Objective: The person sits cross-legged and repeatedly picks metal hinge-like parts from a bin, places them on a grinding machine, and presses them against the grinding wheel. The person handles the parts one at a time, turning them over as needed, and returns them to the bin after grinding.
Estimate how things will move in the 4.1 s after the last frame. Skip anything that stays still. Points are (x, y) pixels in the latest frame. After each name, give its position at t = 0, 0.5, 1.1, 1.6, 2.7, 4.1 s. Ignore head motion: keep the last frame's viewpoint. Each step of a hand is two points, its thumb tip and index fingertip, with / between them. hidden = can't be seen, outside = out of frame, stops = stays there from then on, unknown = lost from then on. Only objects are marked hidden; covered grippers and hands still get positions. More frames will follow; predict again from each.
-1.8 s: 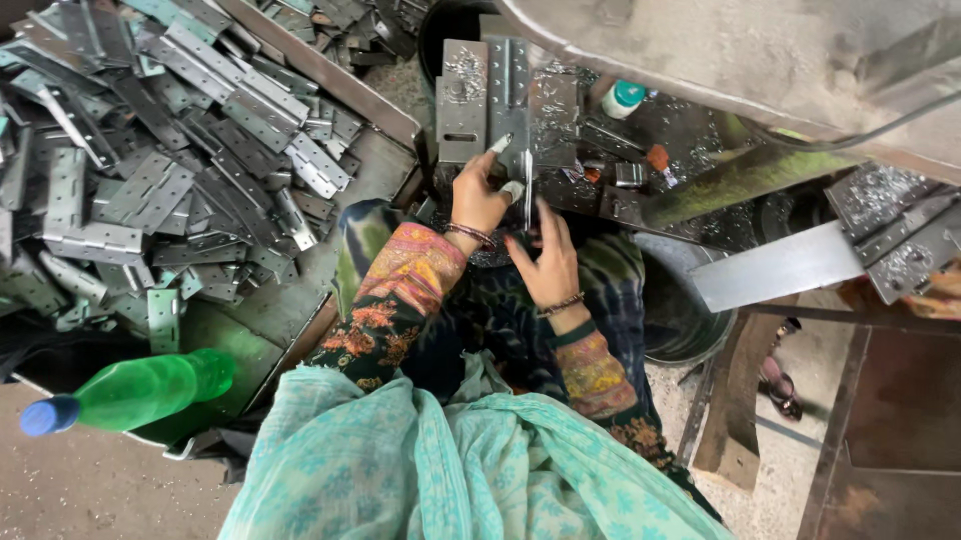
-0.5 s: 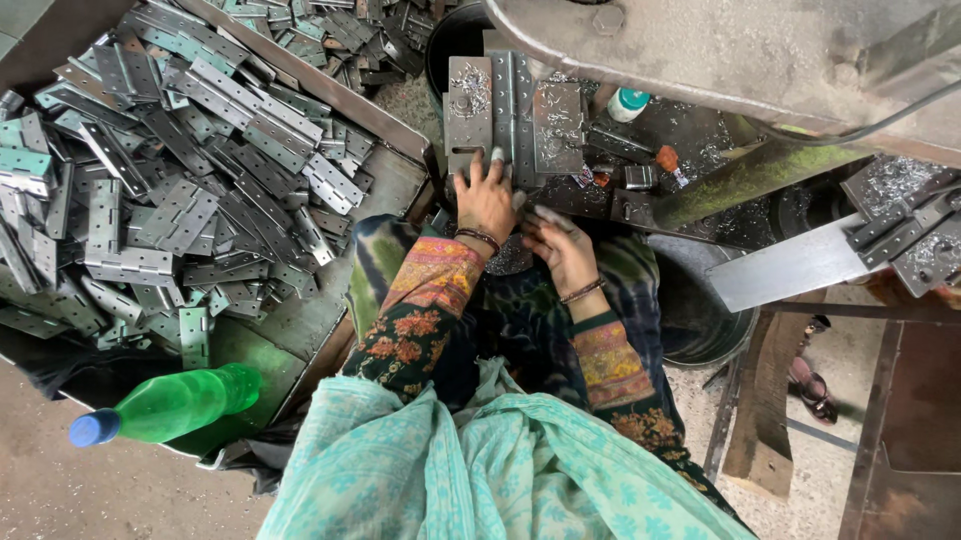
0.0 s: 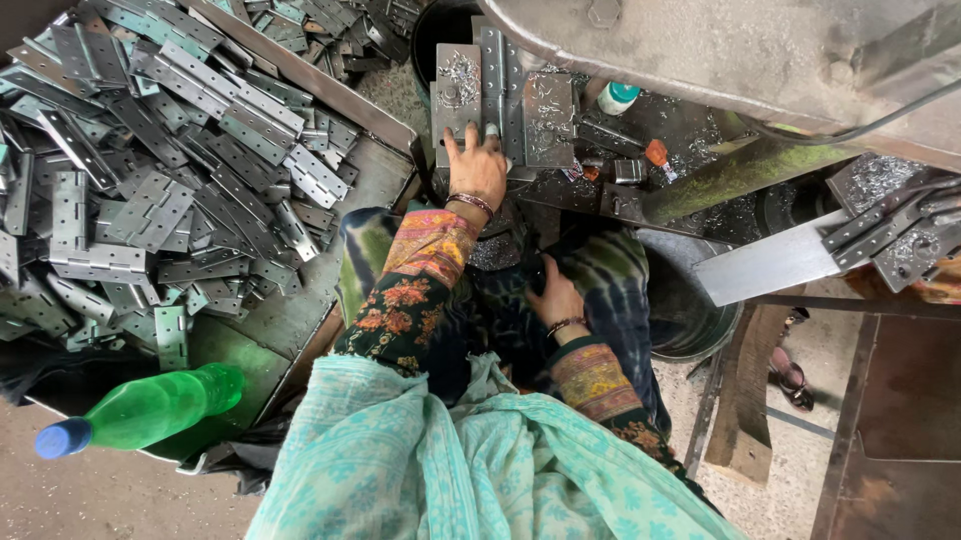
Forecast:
steel butt hinge: (500, 64) (503, 53) (503, 45) (503, 31) hidden hidden
steel butt hinge: (503, 132) (505, 119) (505, 105) (509, 90) (502, 83) (503, 149)
left hand: (496, 168)/(494, 165) (495, 161)/(493, 154) (492, 167)/(493, 153) (492, 147)/(495, 136) (496, 133)/(496, 109) (489, 199)/(491, 185)

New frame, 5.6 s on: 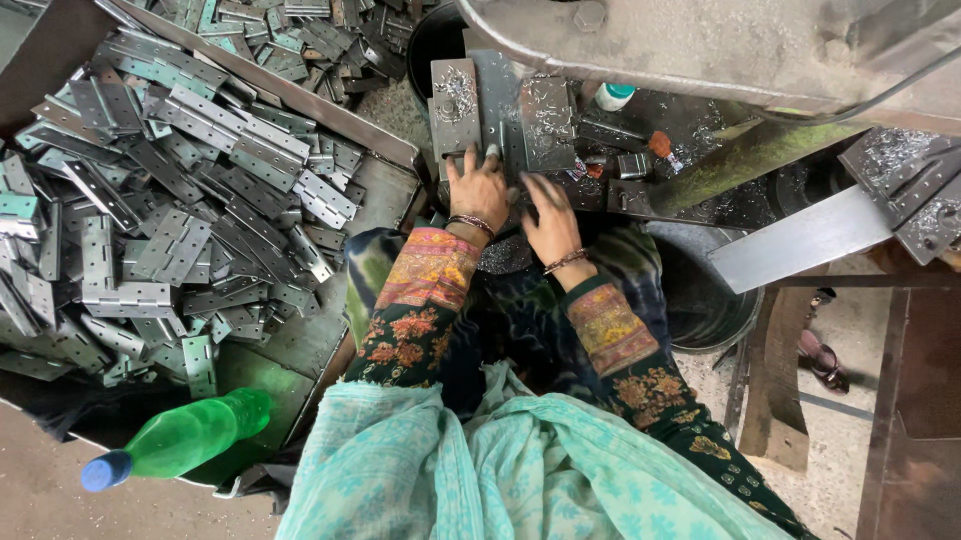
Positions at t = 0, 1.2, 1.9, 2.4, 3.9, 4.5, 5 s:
steel butt hinge: (503, 154) (500, 119) (496, 93) (493, 91) stops
steel butt hinge: hidden hidden hidden hidden (263, 252) (383, 155) (499, 147)
left hand: (513, 193)/(497, 168) (495, 156)/(495, 143) (493, 145)/(490, 132) (488, 163)/(490, 144) (285, 270)/(248, 259) (381, 215)/(381, 179) (506, 200)/(510, 172)
right hand: (524, 211)/(524, 171) (537, 299)/(558, 263) (532, 301)/(554, 267) (544, 298)/(562, 260) stops

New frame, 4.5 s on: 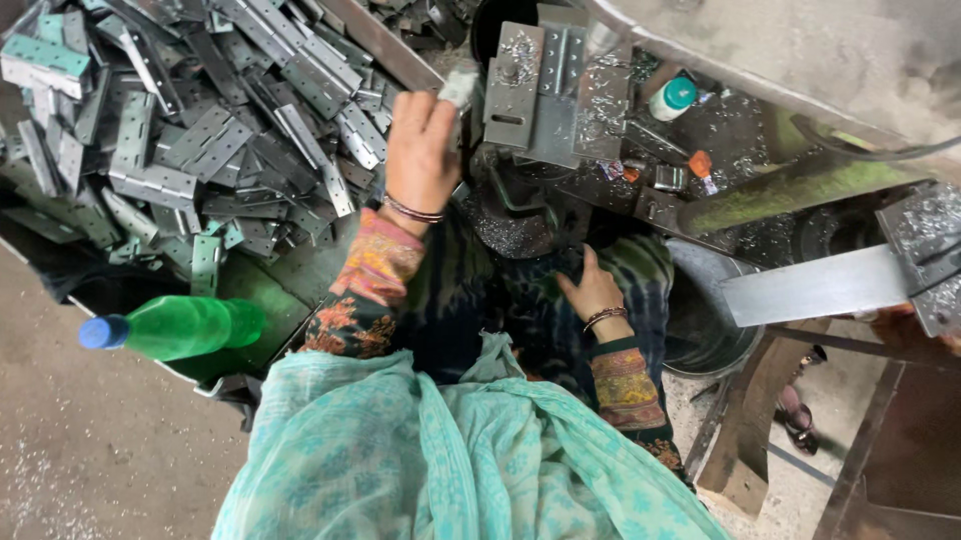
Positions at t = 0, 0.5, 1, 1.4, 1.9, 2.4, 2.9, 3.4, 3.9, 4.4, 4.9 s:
steel butt hinge: (563, 63) (563, 63) (563, 63) (563, 63) (563, 63) (567, 45) (561, 46) (560, 38) (566, 29) (562, 24) hidden
steel butt hinge: (458, 87) (557, 118) (555, 128) (551, 130) (548, 125) (558, 113) (554, 114) (556, 105) (560, 89) (561, 78) (559, 69)
left hand: (439, 149)/(451, 110) (551, 172)/(561, 146) (542, 172)/(549, 148) (538, 167)/(534, 139) (535, 174)/(536, 159) (546, 143)/(542, 126) (535, 146)/(537, 132) (541, 142)/(543, 123) (543, 129)/(544, 115) (550, 117)/(545, 105) (543, 124)/(543, 99)
right hand: (559, 275)/(590, 240) (557, 277)/(586, 240) (557, 266)/(588, 233) (549, 206)/(573, 147) (555, 213)/(573, 146) (547, 275)/(576, 245) (558, 273)/(584, 241) (544, 278)/(572, 251) (542, 278)/(571, 254) (558, 279)/(585, 248) (544, 272)/(571, 245)

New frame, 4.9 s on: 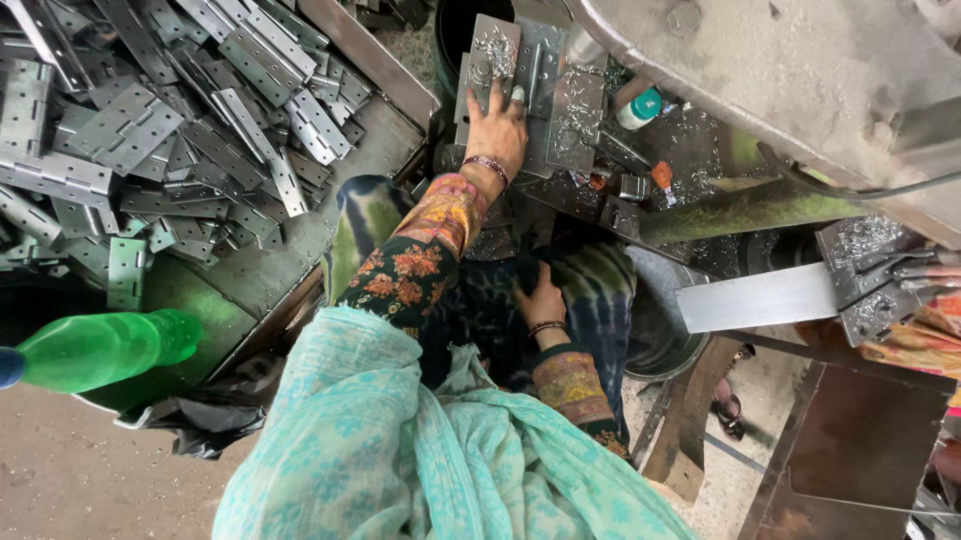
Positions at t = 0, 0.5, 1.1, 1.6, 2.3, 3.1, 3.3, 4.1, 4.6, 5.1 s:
steel butt hinge: (536, 78) (544, 61) (532, 74) (526, 137) (567, 183) (536, 131) (530, 132) (526, 114) (528, 103) (531, 79)
black machine lever handle: (526, 276) (525, 277) (535, 266) (538, 259) hidden hidden hidden (526, 275) (521, 281) (528, 275)
left hand: (519, 133)/(519, 107) (528, 120)/(525, 106) (514, 137)/(517, 117) (510, 173)/(509, 156) (547, 172)/(548, 162) (523, 150)/(522, 125) (531, 174)/(519, 154) (524, 155)/(516, 142) (516, 141)/(515, 125) (522, 118)/(516, 115)
right hand: (513, 281)/(541, 255) (514, 284)/(543, 261) (525, 279)/(553, 249) (528, 276)/(557, 248) (570, 215)/(595, 191) (523, 195)/(536, 161) (536, 227)/(548, 200) (515, 287)/(545, 255) (507, 292)/(534, 265) (520, 288)/(548, 256)

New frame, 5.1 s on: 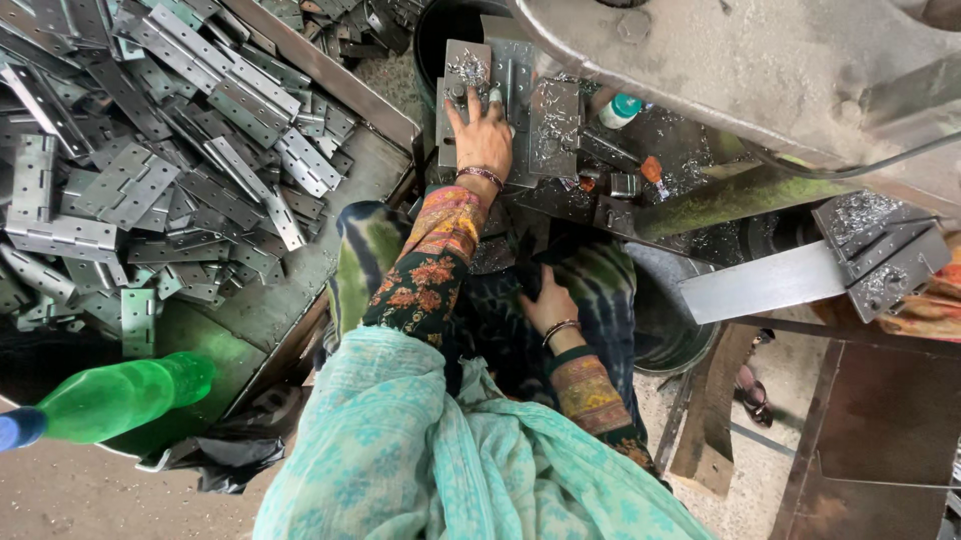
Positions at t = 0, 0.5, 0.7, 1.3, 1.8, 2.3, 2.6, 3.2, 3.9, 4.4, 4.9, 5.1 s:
folded steel hinge: hidden hidden hidden hidden hidden hidden hidden hidden (293, 229) (301, 227) (320, 235) (352, 201)
left hand: (504, 129)/(499, 126) (501, 152)/(492, 140) (503, 154)/(496, 141) (502, 158)/(496, 147) (505, 152)/(497, 139) (508, 140)/(501, 120) (509, 151)/(504, 124) (315, 225)/(287, 210) (334, 266)/(309, 240) (321, 255)/(317, 245) (315, 245)/(285, 222) (344, 222)/(314, 193)
right hand: (522, 294)/(546, 260) (522, 294)/(545, 259) (518, 295)/(540, 264) (524, 288)/(548, 254) (509, 290)/(535, 261) (513, 297)/(540, 265) (511, 294)/(537, 266) (516, 285)/(541, 252) (513, 287)/(541, 254) (513, 286)/(540, 253) (515, 287)/(541, 252) (510, 283)/(533, 242)

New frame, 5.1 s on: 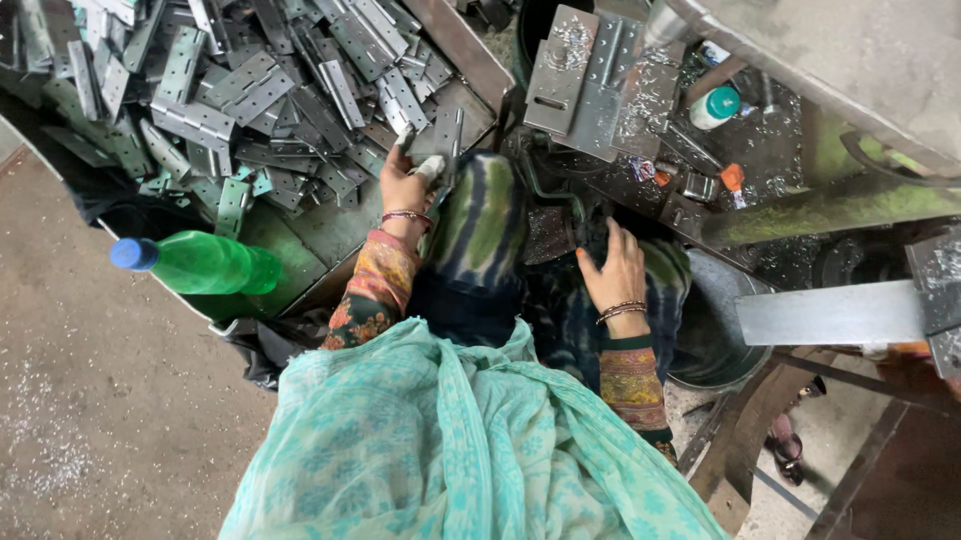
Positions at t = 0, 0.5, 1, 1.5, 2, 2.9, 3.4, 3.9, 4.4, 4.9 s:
folded steel hinge: (446, 145) (627, 204) (624, 229) (622, 231) (626, 238) (841, 159) (862, 184) (887, 191) (708, 179) (633, 196)
left hand: (435, 163)/(414, 130) (625, 235)/(616, 182) (616, 228)/(611, 184) (615, 228)/(616, 189) (621, 237)/(618, 190) (622, 197)/(628, 174) (627, 192)/(636, 170) (632, 190)/(636, 167) (636, 178)/(642, 156) (627, 198)/(635, 164)
right hand: (579, 252)/(612, 216) (613, 248)/(643, 213) (614, 268)/(630, 236) (616, 273)/(633, 239) (608, 279)/(639, 246) (813, 184)/(807, 148) (824, 208)/(818, 177) (827, 228)/(829, 195) (695, 211)/(685, 198) (625, 230)/(634, 219)

